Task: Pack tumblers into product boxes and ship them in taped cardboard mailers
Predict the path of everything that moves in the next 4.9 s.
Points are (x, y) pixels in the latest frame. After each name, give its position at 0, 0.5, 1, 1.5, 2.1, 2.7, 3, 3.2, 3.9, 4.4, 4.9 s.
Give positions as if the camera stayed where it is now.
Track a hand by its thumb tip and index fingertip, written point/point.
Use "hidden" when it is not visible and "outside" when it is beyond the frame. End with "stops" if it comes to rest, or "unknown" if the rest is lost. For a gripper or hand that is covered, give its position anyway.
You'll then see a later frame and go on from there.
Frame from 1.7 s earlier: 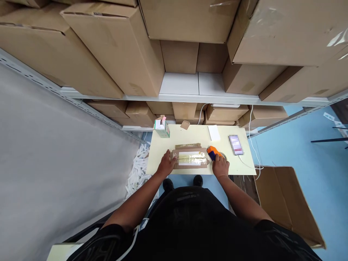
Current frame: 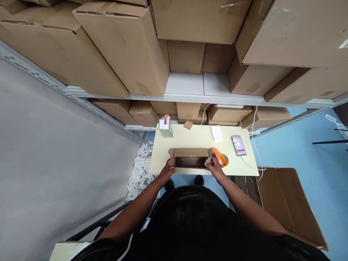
small brown cardboard mailer box: (191, 159) (192, 160) (192, 161) (184, 164) (189, 169) (159, 227) outside outside outside outside outside
right hand: (205, 163)/(207, 158) (210, 161)/(208, 163) (206, 163)/(206, 161) (203, 166)/(203, 168) (207, 163)/(208, 168) (177, 198)/(182, 198) (151, 260)/(159, 252) outside outside outside outside

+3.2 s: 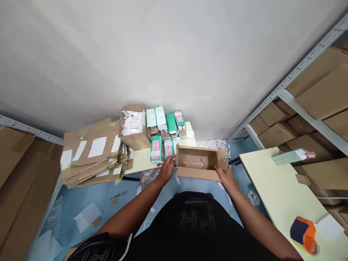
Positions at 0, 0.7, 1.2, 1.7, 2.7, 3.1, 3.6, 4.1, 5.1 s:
small brown cardboard mailer box: (198, 162) (174, 156) (160, 153) (147, 155) (158, 155) (200, 161) (247, 167) (289, 171) (292, 169)
bunch of white paper strips: hidden hidden hidden hidden (130, 151) (196, 158) (250, 161) (298, 163) (335, 163)
left hand: (175, 158)/(178, 156) (141, 156)/(146, 159) (123, 139)/(125, 138) (136, 131)/(137, 130) (143, 156)/(150, 149) (186, 153)/(188, 154) (248, 162)/(247, 161) (275, 148)/(273, 148) (302, 150)/(299, 142)
right hand: (216, 166)/(216, 173) (190, 150)/(191, 155) (174, 149)/(176, 153) (165, 153)/(168, 159) (174, 156)/(176, 163) (217, 170)/(215, 175) unknown

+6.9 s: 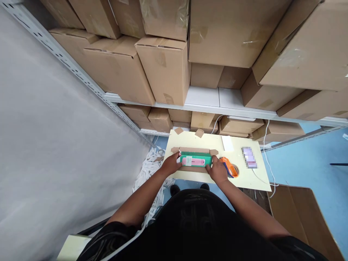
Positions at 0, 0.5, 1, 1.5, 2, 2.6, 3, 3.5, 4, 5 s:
green product box with pink tumbler picture: (195, 160) (194, 162) (193, 162) (196, 161) (196, 164) (202, 155) (197, 157) stops
left hand: (181, 164)/(182, 156) (181, 165)/(181, 158) (182, 165)/(182, 158) (185, 169)/(185, 155) (183, 171)/(186, 148) (184, 165)/(184, 146) (185, 169)/(186, 148) (184, 162)/(187, 148) (184, 155)/(184, 147) (187, 161)/(189, 158)
right hand: (208, 165)/(211, 158) (206, 167)/(206, 158) (206, 171)/(203, 159) (208, 169)/(205, 157) (208, 167)/(207, 158) (212, 163)/(211, 152) (207, 163)/(208, 156) (207, 159)/(205, 155) (214, 159)/(214, 157) (210, 171)/(211, 159)

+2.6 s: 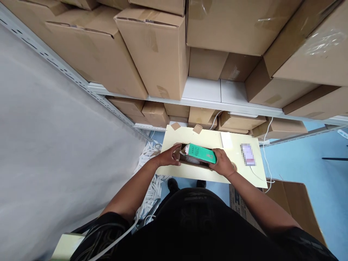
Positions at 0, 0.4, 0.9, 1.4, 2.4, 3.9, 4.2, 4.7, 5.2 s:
green product box with pink tumbler picture: (200, 154) (194, 155) (193, 156) (196, 156) stops
left hand: (180, 165)/(181, 145) (182, 170)/(183, 147) (180, 162)/(184, 147) (180, 154)/(181, 146) (184, 161)/(186, 157) (182, 154)/(183, 152) (182, 154)/(184, 151) (180, 151)/(180, 148) (183, 162)/(185, 153)
right hand: (211, 163)/(209, 151) (205, 162)/(206, 155) (205, 157)/(203, 154) (212, 159)/(213, 156) (208, 171)/(209, 158) (211, 154)/(213, 157) (211, 154)/(214, 156) (216, 156)/(213, 156) (207, 162)/(212, 157)

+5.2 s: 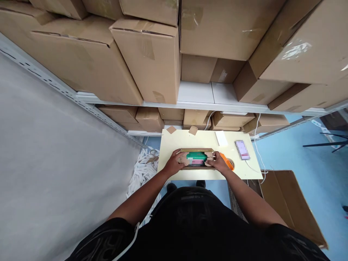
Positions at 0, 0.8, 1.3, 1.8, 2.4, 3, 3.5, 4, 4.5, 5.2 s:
small brown cardboard mailer box: (196, 159) (202, 160) (202, 163) (176, 190) outside outside outside outside outside outside
green product box with pink tumbler picture: (196, 158) (198, 157) (199, 160) (172, 185) outside outside outside outside outside outside
left hand: (184, 165)/(185, 155) (185, 158)/(181, 154) (191, 170)/(186, 165) (151, 243)/(151, 226) outside outside outside outside unknown

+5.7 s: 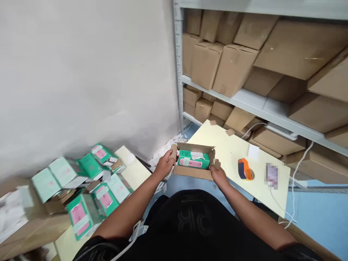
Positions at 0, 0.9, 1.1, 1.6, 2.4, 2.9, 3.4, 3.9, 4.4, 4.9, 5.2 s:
small brown cardboard mailer box: (194, 161) (221, 140) (220, 140) (221, 141) (222, 140) (221, 138) (219, 140) (219, 140) (219, 140) (222, 140) (224, 139)
orange and blue tape dispenser: (245, 170) (245, 170) (245, 170) (245, 170) (243, 167) (236, 147) (220, 139) (222, 141) (220, 141) (223, 140) (245, 156)
green product box with pink tumbler picture: (193, 159) (220, 141) (220, 141) (220, 141) hidden hidden hidden hidden hidden hidden hidden
wad of white packing paper: (197, 155) (224, 138) (224, 138) (224, 138) hidden hidden hidden hidden hidden hidden hidden
left hand: (173, 158)/(175, 150) (209, 136)/(213, 133) (209, 136)/(213, 130) (211, 134)/(214, 133) (211, 138)/(214, 140) (215, 133)/(216, 136) (214, 133)/(213, 134) (206, 130)/(206, 131) (207, 135)/(209, 132) (212, 145)/(216, 133) (212, 145)/(216, 133)
right hand: (210, 166)/(208, 167) (231, 148)/(232, 147) (229, 149)/(232, 145) (231, 158)/(234, 148) (238, 166)/(243, 168) (238, 147)/(238, 150) (222, 136)/(225, 142) (222, 135)/(226, 141) (220, 135)/(224, 141) (223, 136)/(228, 142) (246, 149)/(251, 156)

